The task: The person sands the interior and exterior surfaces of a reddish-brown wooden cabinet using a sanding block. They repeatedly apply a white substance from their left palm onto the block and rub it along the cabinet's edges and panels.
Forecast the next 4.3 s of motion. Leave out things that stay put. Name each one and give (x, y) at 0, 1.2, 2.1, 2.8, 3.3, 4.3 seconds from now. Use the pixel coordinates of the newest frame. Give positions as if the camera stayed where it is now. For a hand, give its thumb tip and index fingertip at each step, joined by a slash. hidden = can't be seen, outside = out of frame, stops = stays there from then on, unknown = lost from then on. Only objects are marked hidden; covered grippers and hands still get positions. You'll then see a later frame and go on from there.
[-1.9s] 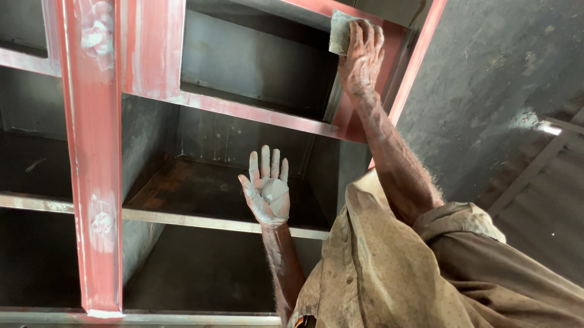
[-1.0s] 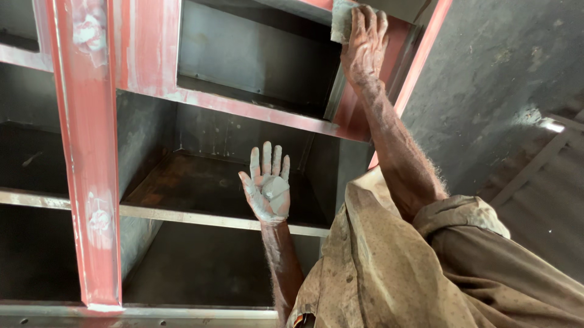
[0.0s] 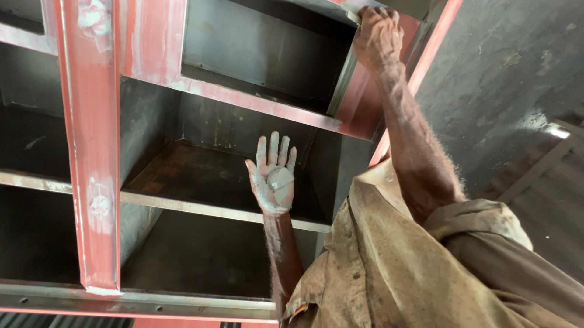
flat grey sanding block: (358, 11) (349, 17) (337, 13) (330, 22) (338, 11) (310, 12)
left hand: (244, 163)/(263, 136) (233, 148)/(243, 117) (233, 157)/(249, 131) (237, 152)/(254, 127) (236, 155)/(253, 130) (232, 161)/(248, 135)
right hand: (362, 28)/(362, 18) (360, 32)/(359, 1) (348, 29)/outside (347, 32)/(342, 9) (346, 12)/outside (322, 17)/outside

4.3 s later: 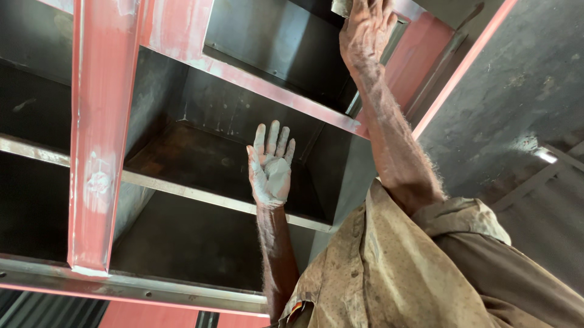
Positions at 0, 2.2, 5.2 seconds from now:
flat grey sanding block: (342, 7) (345, 5) outside
left hand: (246, 150)/(263, 125) (246, 147)/(262, 123) (246, 138)/(263, 113)
right hand: (353, 14)/outside (361, 5)/outside outside

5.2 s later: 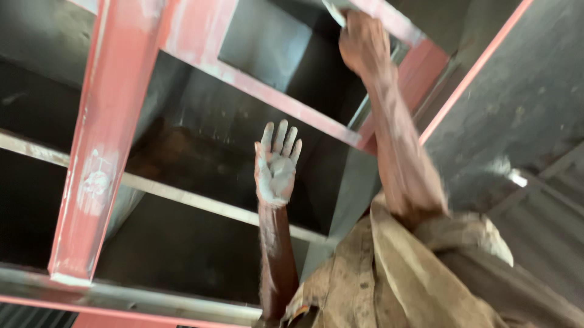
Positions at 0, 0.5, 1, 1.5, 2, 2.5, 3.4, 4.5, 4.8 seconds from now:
flat grey sanding block: (335, 13) (319, 156) (427, 55) (424, 41) (401, 19) (384, 50) (346, 122) (311, 175) (347, 112)
left hand: (252, 146)/(269, 123) (257, 115)/(275, 84) (249, 117)/(272, 66) (271, 144)/(288, 109) (274, 142)/(290, 107) (260, 138)/(268, 94) (248, 192)/(270, 118) (232, 174)/(245, 109) (211, 152)/(214, 93)
right hand: (346, 15)/outside (318, 168)/(312, 144) (438, 69)/(425, 50) (444, 42)/(437, 33) (426, 17)/(410, 10) outside (358, 137)/(346, 127) (330, 179)/(310, 171) (355, 125)/(336, 123)

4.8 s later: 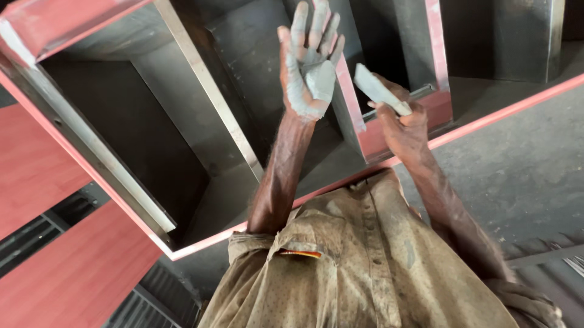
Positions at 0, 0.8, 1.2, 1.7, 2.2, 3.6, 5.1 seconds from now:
flat grey sanding block: (380, 91) (442, 30) (412, 16) (403, 13) (411, 12) (416, 14) (396, 0)
left hand: (275, 35)/(303, 2) (272, 85)/(289, 72) (265, 90)/(282, 86) stops
right hand: (376, 107)/(367, 93) (436, 45)/(450, 16) (397, 32)/outside (393, 31)/outside (401, 26)/outside (412, 24)/outside (392, 16)/outside

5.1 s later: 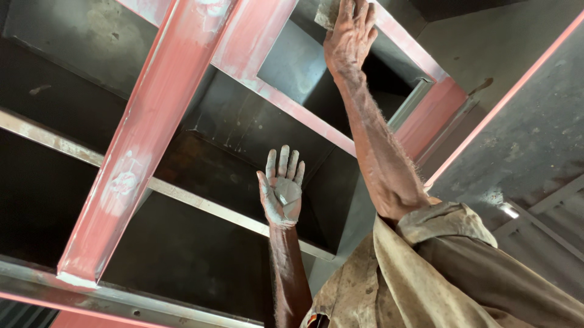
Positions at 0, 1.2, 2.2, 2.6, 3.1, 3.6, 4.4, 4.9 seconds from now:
flat grey sanding block: (328, 13) (320, 21) (331, 5) (331, 7) (326, 11) (319, 1) stops
right hand: (334, 25)/outside (329, 30)/outside (340, 13)/outside (340, 10)/outside (335, 21)/outside (330, 8)/outside outside unknown

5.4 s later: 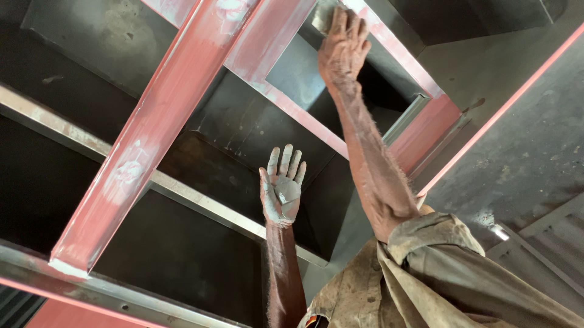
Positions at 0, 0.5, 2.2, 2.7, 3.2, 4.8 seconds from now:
flat grey sanding block: (325, 17) (326, 11) hidden (364, 33) (349, 199) outside
left hand: (259, 170)/(278, 148) (259, 171)/(277, 149) (256, 169)/(275, 147) (261, 148)/(277, 122) (245, 186)/(258, 137) (359, 170)/(350, 137)
right hand: (331, 31)/outside (337, 20)/outside unknown

